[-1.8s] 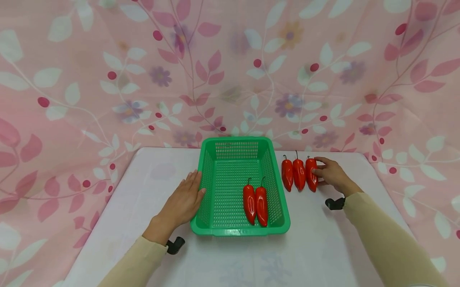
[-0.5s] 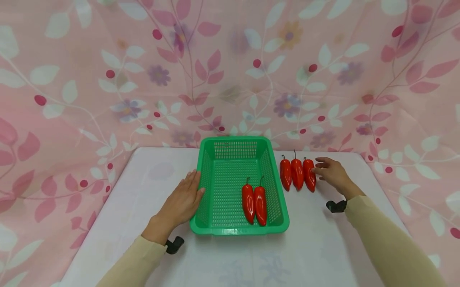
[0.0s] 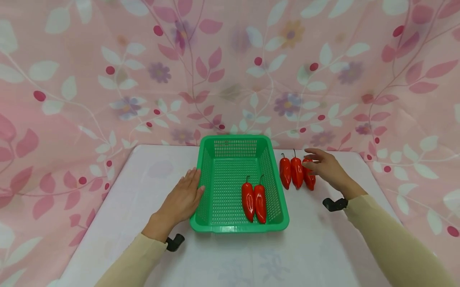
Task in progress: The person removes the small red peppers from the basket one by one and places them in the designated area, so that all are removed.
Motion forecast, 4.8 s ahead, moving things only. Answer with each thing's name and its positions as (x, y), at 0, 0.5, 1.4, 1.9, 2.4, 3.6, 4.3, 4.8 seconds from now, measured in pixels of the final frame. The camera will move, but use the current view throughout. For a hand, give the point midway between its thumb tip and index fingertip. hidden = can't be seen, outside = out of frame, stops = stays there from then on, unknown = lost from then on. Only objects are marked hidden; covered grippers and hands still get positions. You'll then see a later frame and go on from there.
small red pepper: (248, 201) (248, 201) (248, 201) (240, 205) (237, 207) (240, 172) (257, 165) (272, 159)
right hand: (303, 156) (269, 150) (237, 174) (232, 187) (227, 199) (239, 161) (255, 153) (271, 147)

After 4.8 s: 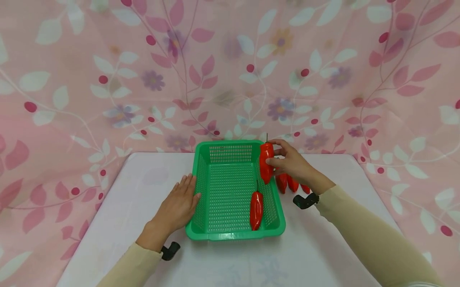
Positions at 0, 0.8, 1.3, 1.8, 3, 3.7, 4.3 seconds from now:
small red pepper: (267, 163) (289, 159) (301, 160) (308, 165) (321, 175) (317, 178) (316, 178)
right hand: (266, 151) (287, 147) (299, 151) (306, 154) (319, 166) (316, 168) (316, 170)

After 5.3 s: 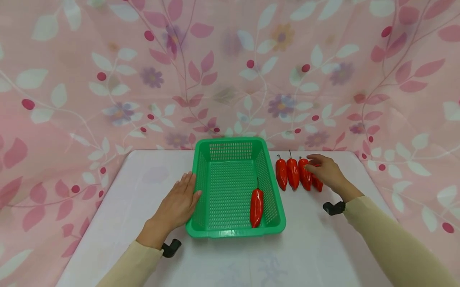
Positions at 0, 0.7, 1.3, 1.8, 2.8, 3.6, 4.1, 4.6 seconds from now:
small red pepper: (257, 207) (257, 207) (257, 207) (257, 207) (257, 207) (257, 207) (241, 208) (239, 212)
right hand: (305, 162) (263, 158) (238, 179) (239, 184) (250, 200) (242, 175) (233, 193) (227, 208)

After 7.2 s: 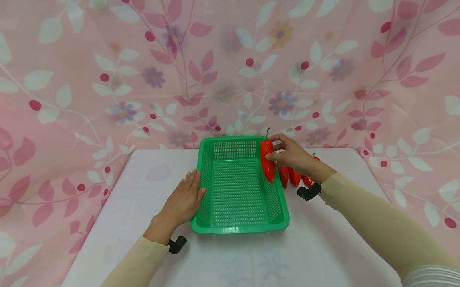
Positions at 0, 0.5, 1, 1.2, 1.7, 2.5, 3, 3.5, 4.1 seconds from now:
small red pepper: (267, 160) (283, 159) (301, 159) (308, 161) (325, 165) (335, 172) (332, 173) stops
right hand: (266, 149) (282, 148) (300, 148) (308, 150) (325, 156) (335, 165) stops

